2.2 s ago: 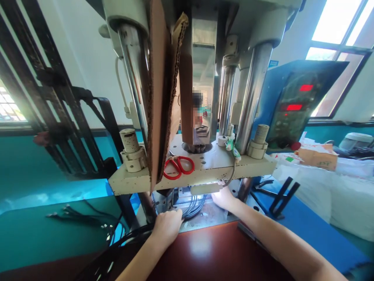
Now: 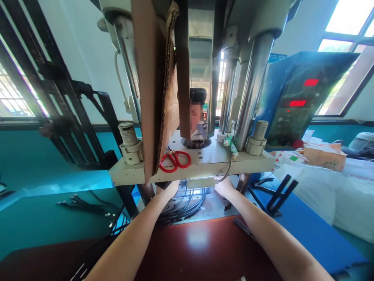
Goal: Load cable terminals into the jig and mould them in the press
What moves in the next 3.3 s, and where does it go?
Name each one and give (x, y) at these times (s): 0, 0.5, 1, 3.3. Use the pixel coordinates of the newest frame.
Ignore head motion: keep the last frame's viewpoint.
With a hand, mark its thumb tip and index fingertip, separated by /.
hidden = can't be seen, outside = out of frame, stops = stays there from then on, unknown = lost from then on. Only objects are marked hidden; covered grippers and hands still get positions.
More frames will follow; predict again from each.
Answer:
left hand: (179, 178)/(180, 177) (194, 209)/(195, 212) (203, 202)/(201, 204) (208, 192)/(207, 181)

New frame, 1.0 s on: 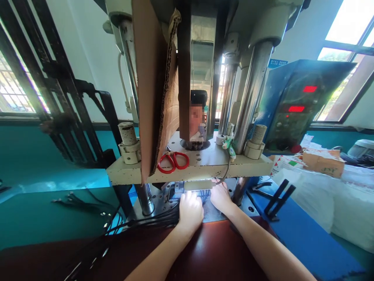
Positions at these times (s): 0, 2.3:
left hand: (200, 204)/(198, 206) (206, 194)/(205, 183)
right hand: (215, 190)/(207, 181) (209, 183)/(201, 183)

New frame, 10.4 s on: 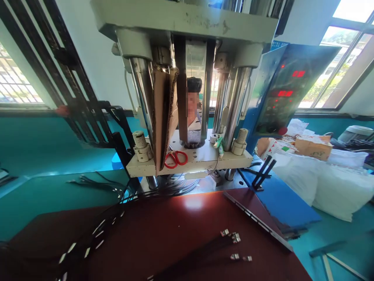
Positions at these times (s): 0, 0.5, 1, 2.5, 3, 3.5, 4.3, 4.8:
single black cable with metal terminal: hidden hidden hidden (200, 220) (204, 222) (204, 223) (207, 218) (199, 212)

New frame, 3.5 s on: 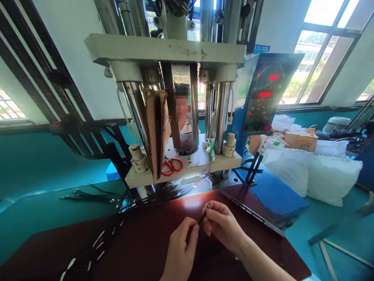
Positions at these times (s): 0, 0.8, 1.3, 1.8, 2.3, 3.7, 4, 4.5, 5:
slotted metal jig bar: (252, 213) (252, 213) (252, 213) (252, 213) (252, 213) (248, 219) (250, 215) (256, 220) (249, 221)
bunch of black cables with metal terminals: (205, 251) (205, 251) (205, 251) (205, 251) hidden (217, 251) (226, 267) (228, 261) (221, 244)
single black cable with metal terminal: (201, 219) (203, 215) (196, 210) (200, 214) (207, 221) hidden hidden hidden hidden
left hand: (198, 225)/(200, 234) (207, 216)/(207, 222) (199, 211)/(198, 217) (203, 216)/(203, 222) (207, 221)/(207, 231) (227, 271)/(217, 237) (229, 265)/(228, 261) (237, 269)/(232, 261) (227, 242)/(227, 246)
right hand: (207, 212)/(206, 211) (208, 210)/(211, 214) (240, 196)/(238, 209) unknown

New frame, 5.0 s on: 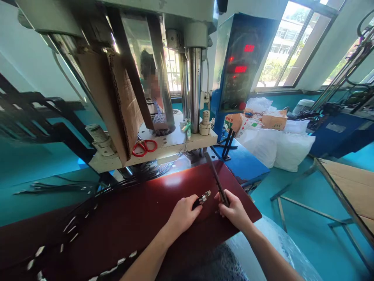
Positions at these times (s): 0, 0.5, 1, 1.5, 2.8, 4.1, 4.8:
slotted metal jig bar: (220, 187) (207, 189) (201, 180) (209, 177) (203, 185) (200, 187) (198, 185)
bunch of black cables with metal terminals: (192, 207) (181, 200) (185, 195) (187, 195) (187, 194) (183, 198) (187, 196)
left hand: (200, 206)/(200, 208) (193, 199)/(194, 202) (201, 195)/(197, 197) (198, 198)/(199, 200) (200, 193)/(197, 198) (191, 198)/(190, 200) (200, 194)/(200, 199)
right hand: (221, 204)/(219, 201) (217, 211)/(218, 208) (201, 196)/(202, 196) (207, 189)/(206, 197) (210, 186)/(204, 199) (206, 191)/(200, 187) (204, 191)/(198, 190)

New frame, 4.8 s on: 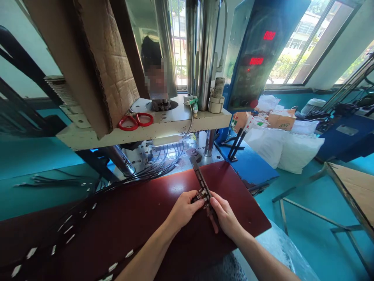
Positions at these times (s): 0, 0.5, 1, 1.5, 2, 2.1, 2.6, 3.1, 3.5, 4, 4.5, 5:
bunch of black cables with metal terminals: (192, 201) (185, 196) (189, 198) (187, 200) (186, 198) (187, 198) (184, 197) (185, 200) (184, 201) (185, 203) (184, 202) (183, 206)
left hand: (206, 200)/(205, 204) (198, 189)/(197, 195) (201, 194)/(197, 201) (200, 195)/(196, 202) (198, 194)/(194, 197) (199, 192)/(193, 196) (197, 187)/(192, 191) (194, 186)/(189, 193) (192, 185)/(190, 191) (185, 181)/(182, 191) (186, 179)/(185, 188) (200, 214)/(198, 215)

